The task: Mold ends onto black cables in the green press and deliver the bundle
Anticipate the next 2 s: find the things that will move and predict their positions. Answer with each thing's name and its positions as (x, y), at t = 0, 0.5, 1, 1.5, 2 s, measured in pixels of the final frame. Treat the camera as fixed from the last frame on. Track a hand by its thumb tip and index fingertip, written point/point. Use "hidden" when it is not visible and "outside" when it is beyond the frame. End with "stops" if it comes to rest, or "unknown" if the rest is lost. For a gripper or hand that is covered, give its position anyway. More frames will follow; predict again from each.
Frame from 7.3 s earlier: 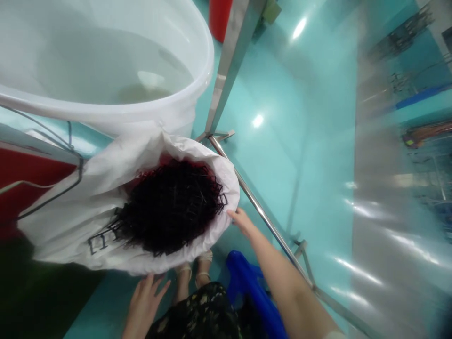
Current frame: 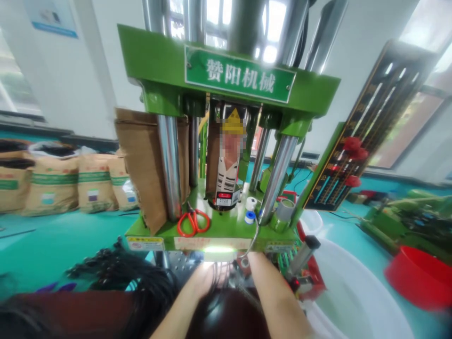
small bunch of black cables: (222, 275) (220, 296) (200, 327) outside (126, 291)
metal mold insert bar: hidden hidden (214, 268) (232, 279) outside
left hand: (222, 260)/(229, 261) (221, 278)/(231, 280) (206, 333)/outside outside (119, 272)/(121, 274)

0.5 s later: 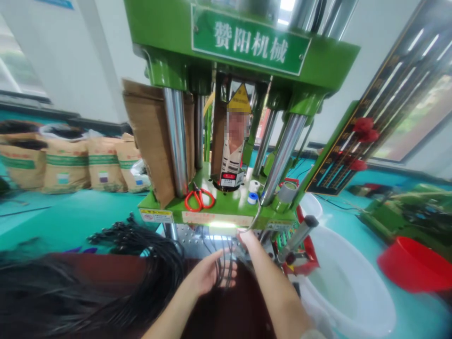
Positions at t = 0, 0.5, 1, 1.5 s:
small bunch of black cables: (223, 264) (205, 285) outside (140, 255)
metal mold insert bar: hidden (218, 241) (233, 251) (235, 298)
left hand: (224, 249)/(233, 252) (211, 290)/(205, 306) outside (134, 240)/(135, 241)

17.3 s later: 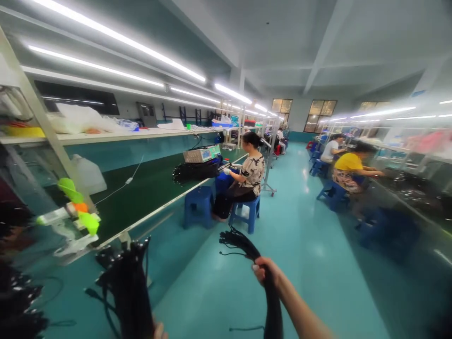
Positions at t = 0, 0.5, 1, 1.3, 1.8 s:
large bundle of black cables: (273, 315) (220, 189) (193, 167) (192, 159) (199, 159)
right hand: (254, 262)/(256, 268) (214, 168)/(213, 170) (193, 146)/(190, 147) (189, 142)/(186, 143) (199, 156)/(200, 157)

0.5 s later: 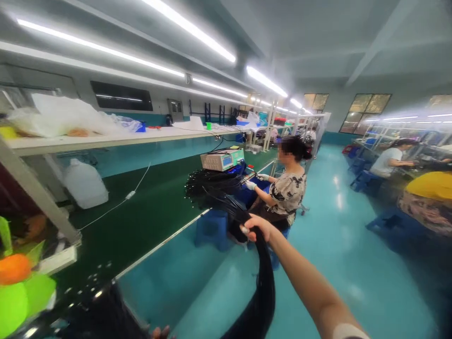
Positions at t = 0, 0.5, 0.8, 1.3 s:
large bundle of black cables: (260, 306) (208, 196) (208, 178) (218, 172)
right hand: (246, 228)/(242, 227) (211, 160)/(207, 161) (207, 151)/(203, 152) (218, 165)/(220, 167)

